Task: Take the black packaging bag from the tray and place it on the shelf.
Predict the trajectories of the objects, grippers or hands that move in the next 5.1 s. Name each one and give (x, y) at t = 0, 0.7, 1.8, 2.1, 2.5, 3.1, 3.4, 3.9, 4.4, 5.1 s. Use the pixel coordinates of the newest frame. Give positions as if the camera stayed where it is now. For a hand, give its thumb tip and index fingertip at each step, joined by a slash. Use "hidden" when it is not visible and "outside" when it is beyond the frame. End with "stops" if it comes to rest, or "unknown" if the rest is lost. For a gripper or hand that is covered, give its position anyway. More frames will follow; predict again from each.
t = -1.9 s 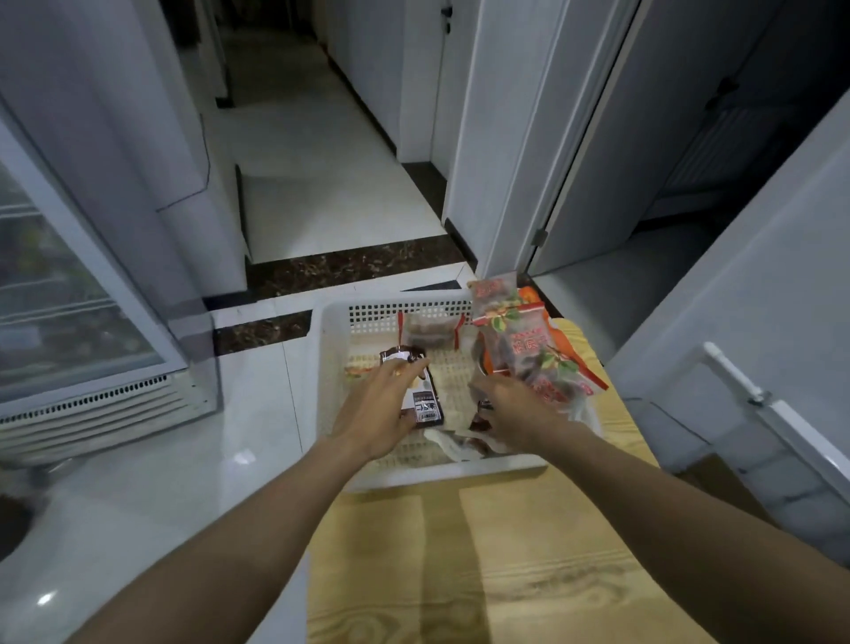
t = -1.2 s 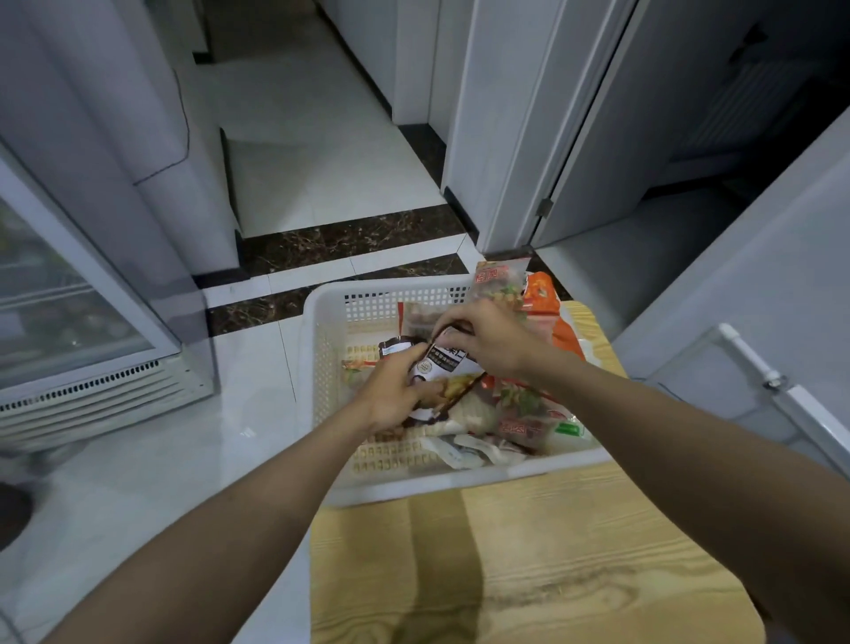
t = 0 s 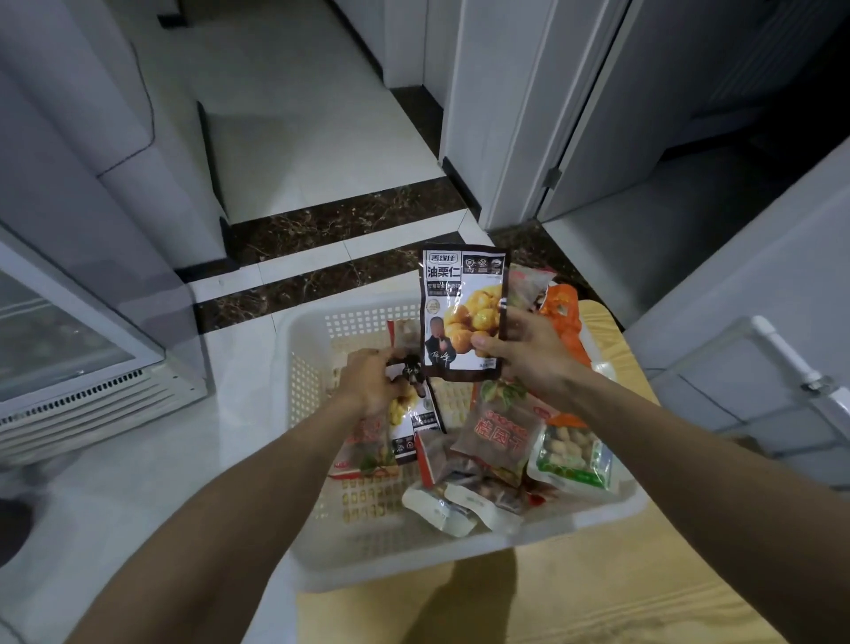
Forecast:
black chestnut snack bag: (412, 414) (416, 419) outside hidden hidden hidden hidden hidden hidden hidden
black chestnut snack bag: (464, 312) (463, 310) outside hidden hidden hidden hidden hidden hidden hidden
left hand: (410, 389)/(411, 356) (414, 390)/(412, 369) outside/(454, 630) unknown
right hand: (475, 337)/(469, 321) (474, 338)/(468, 319) outside unknown

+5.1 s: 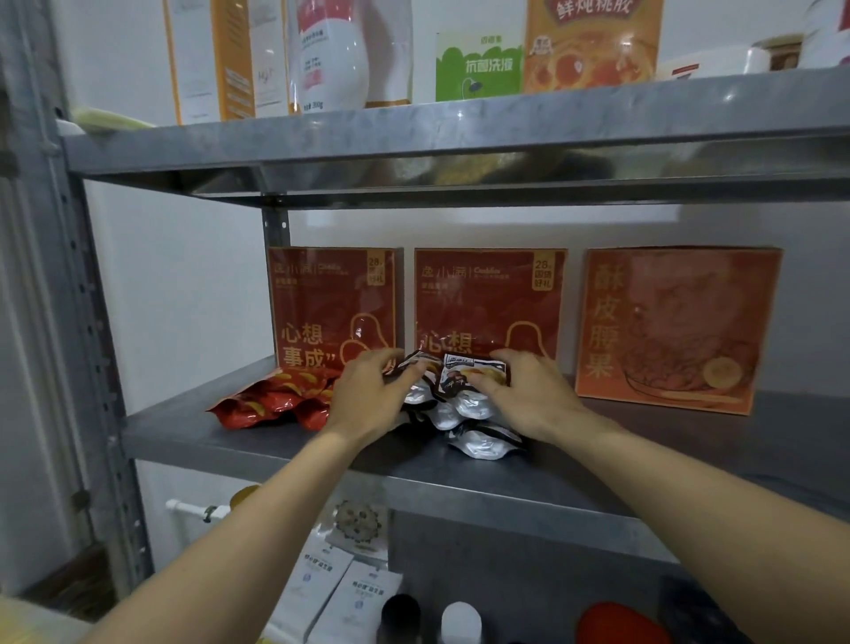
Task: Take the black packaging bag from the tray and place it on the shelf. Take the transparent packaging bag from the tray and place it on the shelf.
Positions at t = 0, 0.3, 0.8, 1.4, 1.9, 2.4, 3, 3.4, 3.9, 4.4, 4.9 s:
left hand: (422, 360)/(404, 351) (385, 392)/(361, 349) outside unknown
right hand: (468, 372)/(490, 357) (427, 391)/(443, 336) outside/(37, 408) outside outside outside outside outside outside outside outside

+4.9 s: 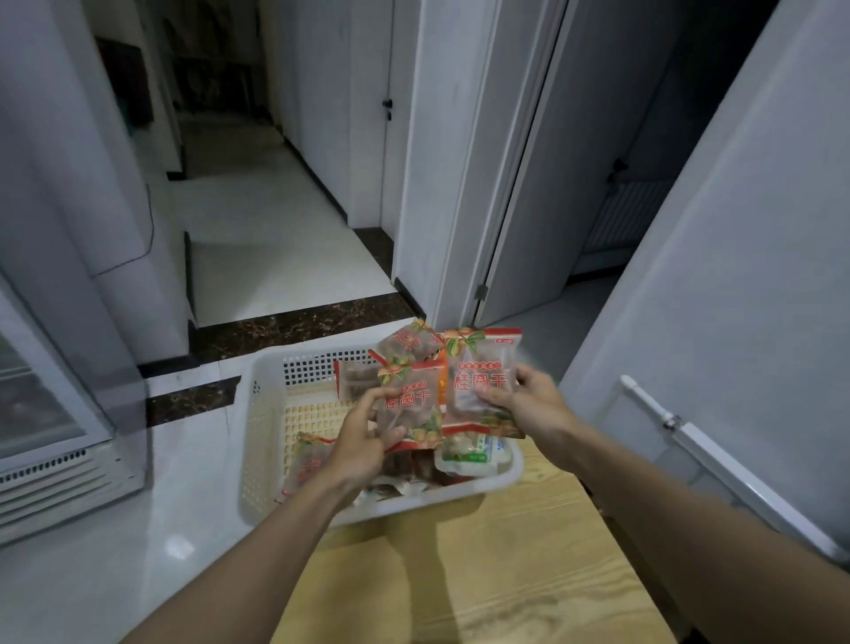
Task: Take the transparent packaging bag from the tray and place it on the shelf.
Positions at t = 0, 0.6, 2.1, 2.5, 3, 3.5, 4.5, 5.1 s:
transparent red-trimmed dried fruit bag: (481, 380) outside hidden hidden hidden hidden hidden hidden
transparent red-trimmed dried fruit bag: (410, 404) (636, 623) hidden hidden hidden hidden hidden hidden
left hand: (403, 429)/(408, 391) outside/(657, 634) unknown
right hand: (475, 387)/(478, 377) outside unknown

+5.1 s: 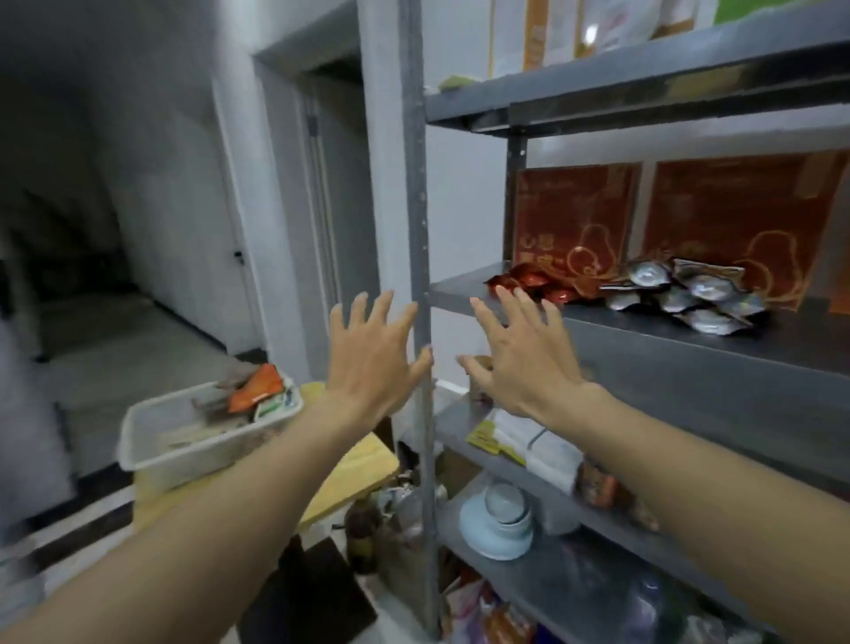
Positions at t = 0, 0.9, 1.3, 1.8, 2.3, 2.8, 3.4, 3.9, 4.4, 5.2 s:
transparent red-trimmed dried fruit bag: hidden (229, 371) (229, 371) (223, 361) (231, 375) (228, 370) (238, 368) (233, 360) (220, 343) (277, 353)
transparent red-trimmed dried fruit bag: hidden (203, 402) (203, 402) (203, 402) (203, 402) (203, 402) (222, 404) (206, 396) (192, 366) (249, 355)
left hand: (431, 342)/(413, 298) (188, 365)/(176, 343) (191, 353)/(182, 333) (208, 359)/(201, 347) (229, 380)/(225, 370) (222, 374)/(225, 363) (210, 408)/(220, 397) (209, 395)/(213, 390) (187, 375)/(194, 360) (268, 367)/(269, 351)
right hand: (456, 347)/(475, 288) (232, 364)/(241, 335) (218, 357)/(223, 336) (226, 358)/(237, 349) (224, 372)/(232, 364) (222, 371)/(222, 360) (236, 373)/(231, 364) (232, 368)/(225, 358) (217, 349)/(216, 341) (283, 359)/(294, 347)

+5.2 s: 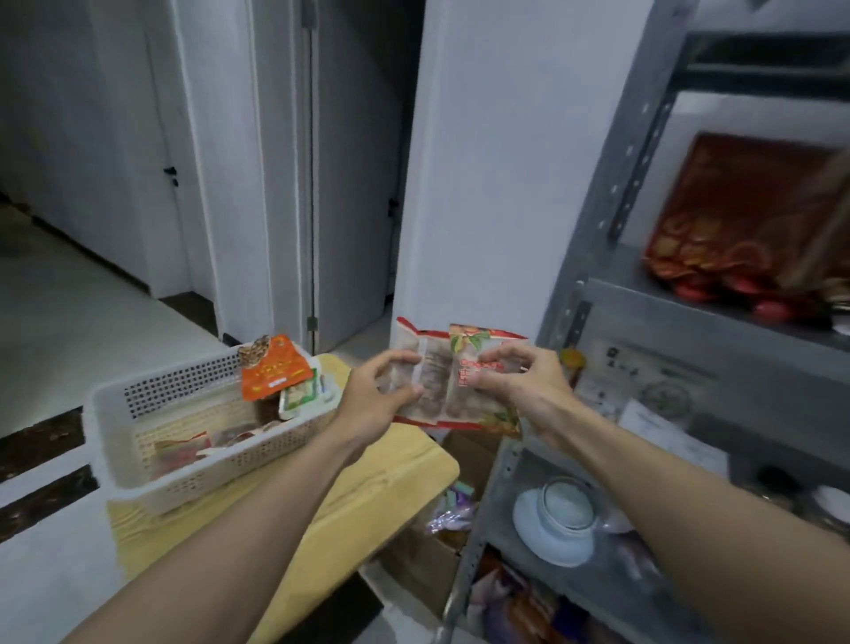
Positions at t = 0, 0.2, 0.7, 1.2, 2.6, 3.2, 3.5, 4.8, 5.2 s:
transparent red-trimmed dried fruit bag: (485, 378) (651, 417) outside outside outside outside stops
transparent red-trimmed dried fruit bag: (420, 373) (589, 395) outside outside outside outside stops
left hand: (423, 384)/(424, 359) (585, 399)/(587, 373) outside outside outside outside outside/(817, 301) (177, 403)/(167, 366) (183, 433)/(171, 409)
right hand: (463, 378)/(476, 360) (626, 415)/(649, 399) outside outside outside outside outside (230, 391)/(226, 365) (221, 412)/(217, 398)

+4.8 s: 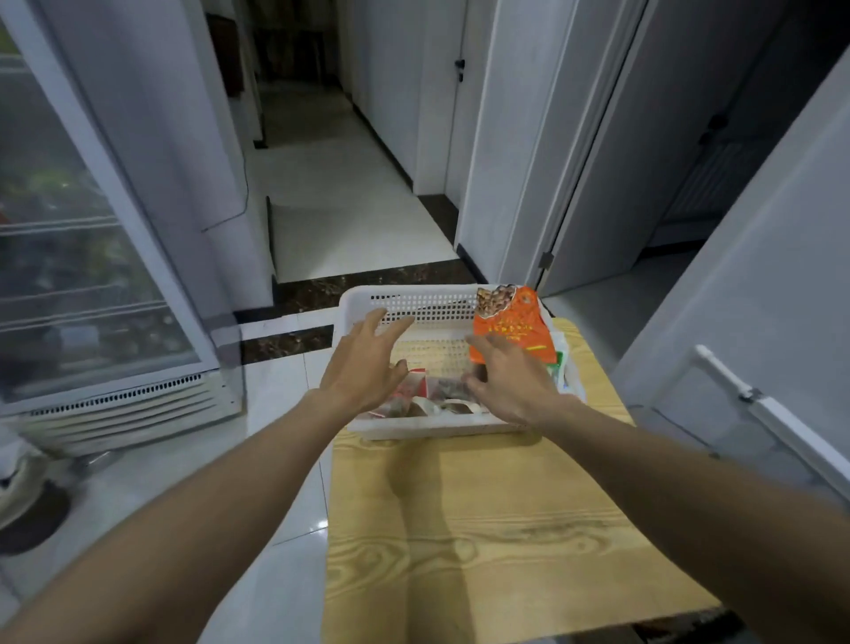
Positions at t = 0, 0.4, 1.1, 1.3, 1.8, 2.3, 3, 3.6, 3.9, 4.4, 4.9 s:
transparent red-trimmed dried fruit bag: (405, 390) (405, 390) (403, 375) (395, 353) (413, 310) (509, 371) hidden hidden hidden hidden hidden
transparent red-trimmed dried fruit bag: (449, 390) (449, 390) (437, 383) (427, 359) (464, 313) (608, 403) hidden hidden hidden hidden hidden
left hand: (406, 359)/(408, 311) (402, 375)/(399, 343) (398, 384)/(402, 383) (391, 366)/(399, 355) (411, 319)/(412, 298) (504, 391)/(515, 349) unknown
right hand: (462, 369)/(467, 329) (442, 371)/(443, 349) (444, 391)/(443, 381) (429, 353)/(427, 353) (450, 313)/(447, 313) (592, 406)/(599, 389) unknown

